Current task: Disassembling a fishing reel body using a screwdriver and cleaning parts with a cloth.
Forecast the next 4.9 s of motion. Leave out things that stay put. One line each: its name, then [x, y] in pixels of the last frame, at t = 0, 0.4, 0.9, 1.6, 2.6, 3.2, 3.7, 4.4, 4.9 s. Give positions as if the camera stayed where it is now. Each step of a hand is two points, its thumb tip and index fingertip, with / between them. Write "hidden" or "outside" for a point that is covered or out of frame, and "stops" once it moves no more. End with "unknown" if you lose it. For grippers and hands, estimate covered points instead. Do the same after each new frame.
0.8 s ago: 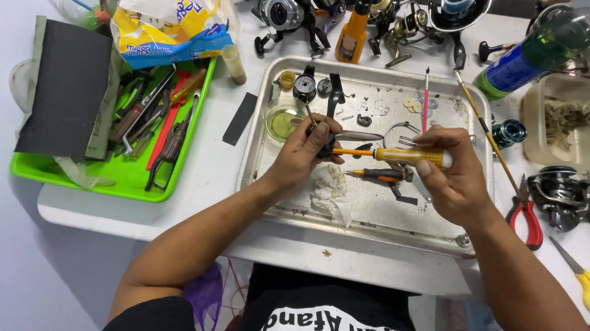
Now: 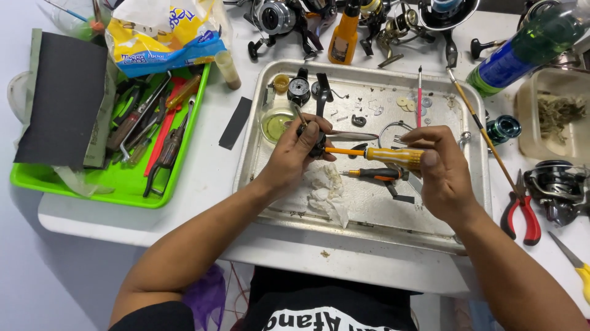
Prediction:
yellow-handled screwdriver with orange shaft: [379, 154] [379, 151] [379, 153] [380, 152] [378, 148] [400, 133] [410, 130] [418, 122] [412, 121]
black fishing reel body: [313, 141] [313, 140] [315, 140] [314, 140] [317, 138] [305, 133] [304, 137] [261, 100] [257, 99]
left hand: [311, 125]/[325, 129] [312, 125]/[325, 128] [313, 126]/[326, 129] [312, 125]/[325, 129] [306, 115]/[325, 127] [318, 129]/[323, 127] [324, 139]/[326, 138] [278, 103]/[276, 95] [288, 102]/[283, 96]
right hand: [416, 156]/[412, 133] [423, 156]/[414, 128] [425, 146]/[409, 135] [428, 144]/[415, 125] [400, 157]/[398, 139] [430, 147]/[429, 126] [441, 144]/[433, 127] [428, 149]/[421, 125] [417, 150]/[421, 127]

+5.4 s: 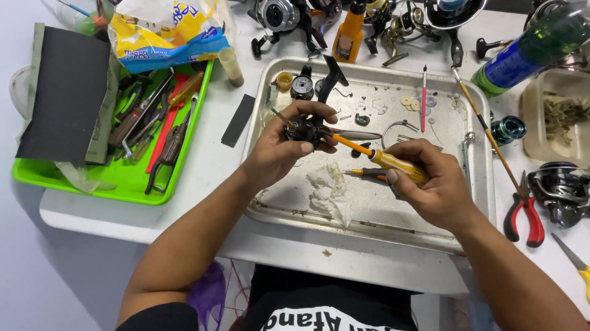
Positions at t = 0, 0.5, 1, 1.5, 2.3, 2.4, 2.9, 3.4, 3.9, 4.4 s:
yellow-handled screwdriver with orange shaft: [376, 157] [375, 159] [379, 155] [398, 150] [386, 150] [386, 150] [386, 144] [374, 159] [370, 163] [414, 141]
black fishing reel body: [308, 129] [309, 135] [312, 138] [322, 145] [252, 94] [256, 95] [261, 96] [305, 130] [305, 136] [341, 179]
left hand: [310, 148]/[328, 107] [321, 156]/[334, 124] [327, 147]/[323, 132] [341, 163]/[336, 137] [274, 89]/[267, 87] [276, 94]/[269, 92] [285, 95]/[290, 87] [305, 139]/[326, 116] [320, 155]/[334, 124] [350, 190]/[357, 163]
right hand: [390, 176]/[390, 155] [389, 175]/[386, 158] [387, 159]/[390, 149] [402, 162]/[409, 149] [395, 167]/[396, 149] [394, 167]/[396, 147] [392, 163]/[394, 145] [379, 175]/[375, 156] [378, 175]/[372, 158] [395, 162]/[393, 159]

